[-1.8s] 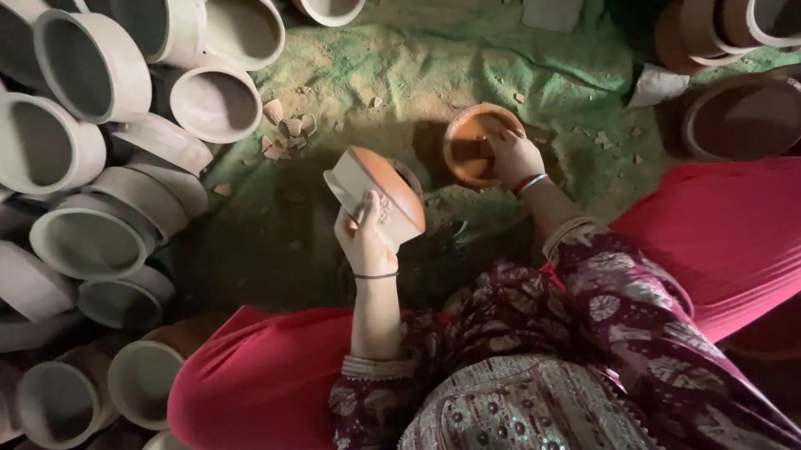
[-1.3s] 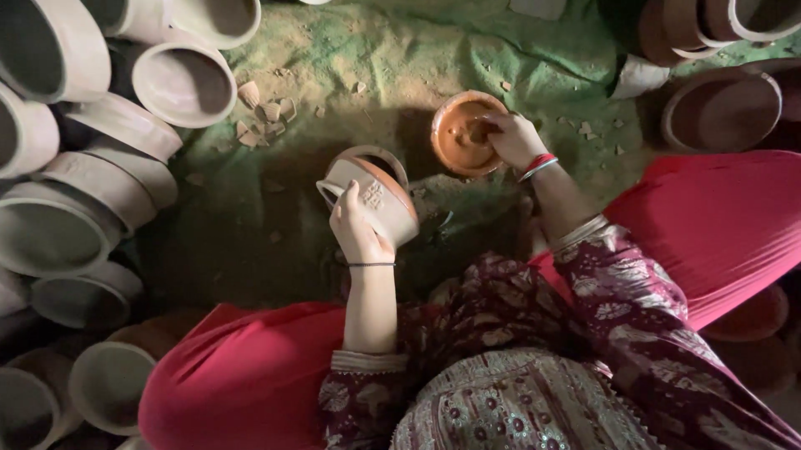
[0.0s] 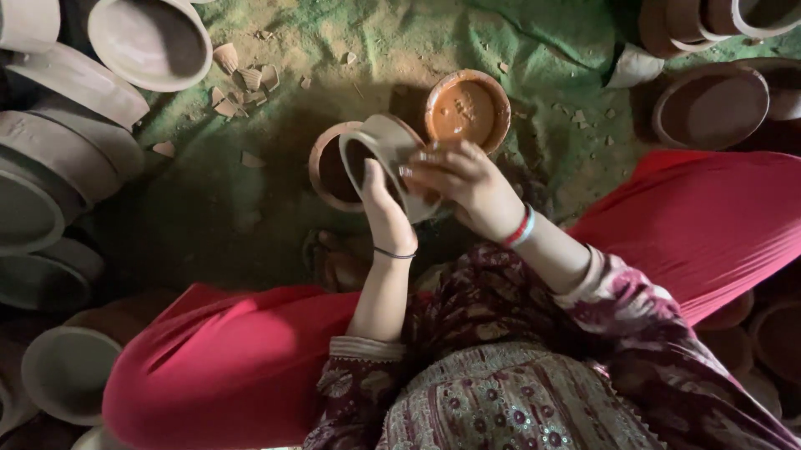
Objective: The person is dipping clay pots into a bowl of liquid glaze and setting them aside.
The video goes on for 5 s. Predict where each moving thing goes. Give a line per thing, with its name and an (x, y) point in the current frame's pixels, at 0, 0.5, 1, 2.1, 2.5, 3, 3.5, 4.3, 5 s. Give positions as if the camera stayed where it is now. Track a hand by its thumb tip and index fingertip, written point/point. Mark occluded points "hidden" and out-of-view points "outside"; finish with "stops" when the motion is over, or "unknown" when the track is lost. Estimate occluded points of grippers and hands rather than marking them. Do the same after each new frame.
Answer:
shallow clay pot: (390, 167) (387, 165) (386, 157) (377, 153) (377, 151) (372, 158) (344, 172) (349, 162) (349, 162)
orange glaze-soaked cloth: (425, 179) (437, 177) (442, 155) (449, 175) (451, 174) (439, 181) (414, 187) (406, 191) (399, 194)
left hand: (369, 166)/(386, 151) (365, 178)/(396, 147) (367, 199)/(391, 133) (345, 195)/(370, 131) (377, 212)/(363, 132) (351, 171)/(360, 131) (308, 169)/(321, 138) (425, 143)/(394, 113) (519, 255)/(469, 172)
right hand: (429, 187)/(406, 166) (442, 206)/(419, 194) (447, 180)/(428, 164) (458, 185)/(443, 170) (464, 186)/(441, 171) (457, 193)/(433, 175) (413, 199)/(408, 175) (415, 140)/(415, 118) (410, 206)/(391, 202)

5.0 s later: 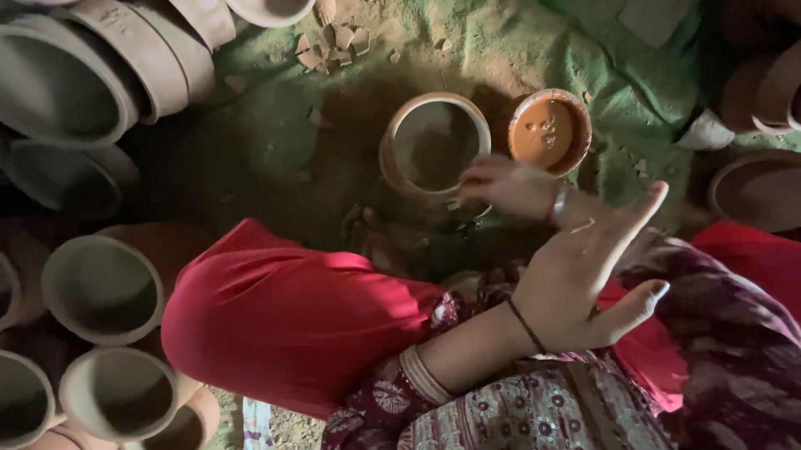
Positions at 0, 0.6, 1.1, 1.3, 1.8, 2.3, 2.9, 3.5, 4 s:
shallow clay pot: (437, 145) (437, 145) (437, 145) (437, 145) (631, 162) (758, 217) (752, 219) (752, 219) hidden
orange glaze-soaked cloth: (471, 188) (413, 183) (504, 141) hidden hidden hidden hidden (538, 123) (535, 150)
left hand: (656, 289)/(639, 192) (671, 299)/(666, 211) (660, 292)/(662, 202) (673, 306)/(688, 216) (674, 343)/(727, 286) (652, 321)/(683, 282) (636, 320)/(668, 283) (544, 272)/(550, 234) (220, 8)/outside
right hand: (477, 203)/(460, 192) (436, 191)/(414, 185) (508, 140)/(463, 125) (492, 158)/(468, 145) (648, 178)/(628, 177) (766, 235)/(750, 224) (762, 228)/(792, 236) (544, 154)/(534, 135) (534, 174)/(524, 144)

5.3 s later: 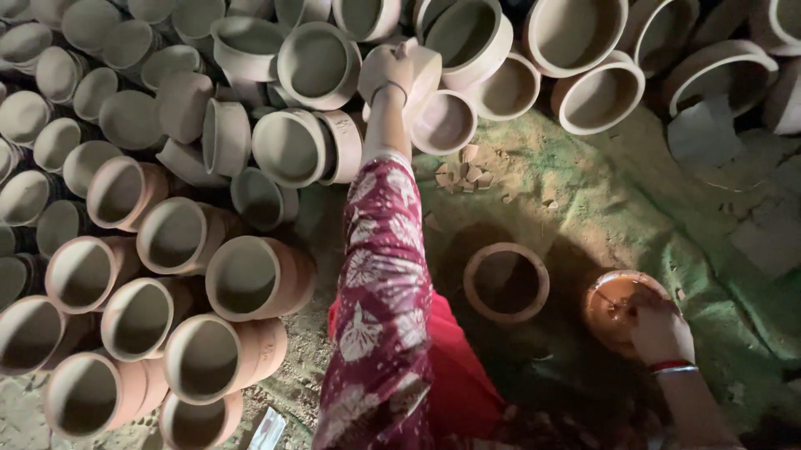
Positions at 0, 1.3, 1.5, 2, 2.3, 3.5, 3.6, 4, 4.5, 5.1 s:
shallow clay pot: (413, 80) (576, 291) (595, 310) (597, 301) (608, 310) (659, 336) (663, 330) (590, 325) (595, 320) (653, 337)
orange glaze-soaked cloth: (636, 304) (616, 326) (661, 316) (638, 341) (672, 304) (673, 358) (700, 355) (665, 330) (639, 332) (700, 326)
left hand: (404, 47)/(394, 61) (536, 269)/(547, 276) (540, 279)/(558, 274) (535, 271)/(555, 266) (540, 276)/(567, 267) (608, 328)/(608, 334) (625, 334)/(613, 340) (573, 304)/(571, 304) (590, 297)/(599, 292) (613, 329)/(593, 335)
right hand: (635, 315)/(633, 300) (624, 340)/(621, 322) (660, 329)/(655, 303) (656, 374)/(642, 340) (675, 316)/(673, 298) (683, 322)/(676, 296) (691, 319)/(681, 294) (652, 356)/(640, 334) (647, 360)/(646, 335) (690, 331)/(691, 300)

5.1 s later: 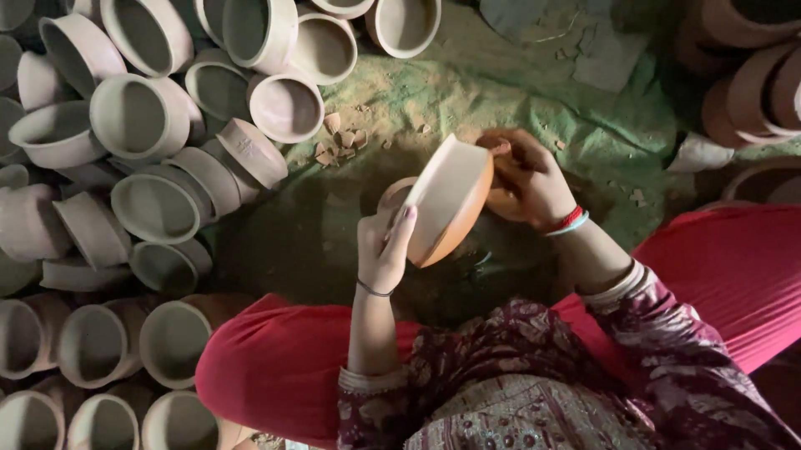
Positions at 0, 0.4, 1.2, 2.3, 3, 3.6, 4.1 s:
shallow clay pot: (448, 200) (444, 214) (407, 175) (396, 180) (411, 193) (405, 187) (401, 179)
orange glaze-soaked cloth: (501, 169) (477, 165) (451, 169) (452, 191) (467, 195) (447, 174) (448, 192)
left hand: (410, 212)/(412, 226) (403, 211)/(422, 212) (404, 202)/(433, 172) (388, 224)/(398, 169) (401, 228)/(398, 176) (449, 240)/(421, 174) (418, 232)/(397, 161)
right hand: (496, 177)/(484, 152) (471, 187)/(462, 175) (468, 188)/(441, 165) (464, 215)/(443, 194) (468, 215)/(451, 192) (463, 201)/(443, 173) (451, 210)/(436, 188)

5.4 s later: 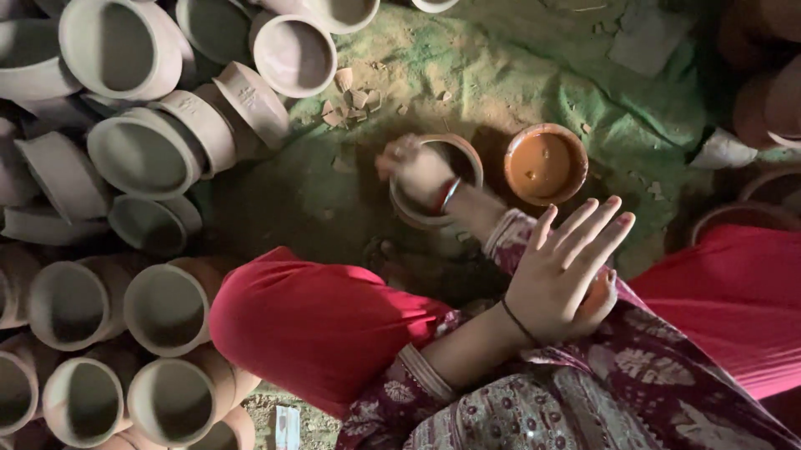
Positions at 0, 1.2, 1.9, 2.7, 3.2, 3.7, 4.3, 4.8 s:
shallow clay pot: (437, 180) (437, 180) (502, 200) hidden hidden outside hidden hidden
orange glaze-soaked cloth: (389, 162) hidden hidden hidden hidden hidden (536, 188) (546, 183)
left hand: (610, 281)/(621, 218) (610, 292)/(641, 245) (662, 332)/(726, 295) (634, 316)/(678, 277) (628, 316)/(669, 274) (638, 316)/(677, 274) (590, 318)/(613, 275) (480, 260)/(486, 224)
right hand: (437, 176)/(424, 163) (496, 178)/(471, 166) (570, 198)/(559, 184) unknown

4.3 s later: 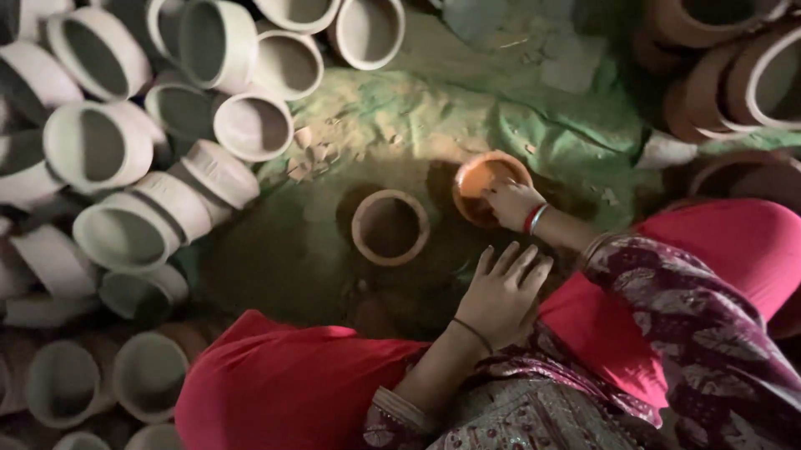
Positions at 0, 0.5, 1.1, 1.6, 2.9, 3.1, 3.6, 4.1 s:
shallow clay pot: (222, 174) (222, 174) (222, 174) (223, 163) (267, 173) (286, 116) (371, 145) (396, 155)
orange glaze-soaked cloth: (491, 195) (499, 189) (497, 189) (492, 179) (499, 162) (496, 162) (462, 158) (421, 172)
left hand: (534, 301)/(546, 258) (415, 258)/(414, 225) (232, 193)/(218, 188) (230, 181)/(231, 186) (247, 152)/(255, 151) (247, 123)/(265, 113) (323, 146)/(341, 133) (345, 166)/(368, 148)
right hand: (495, 212)/(486, 195) (504, 201)/(490, 181) (499, 193)/(490, 177) (500, 192)/(484, 173) (502, 174)/(498, 166) (495, 174)/(496, 167) (467, 166)/(463, 134) (443, 180)/(412, 164)

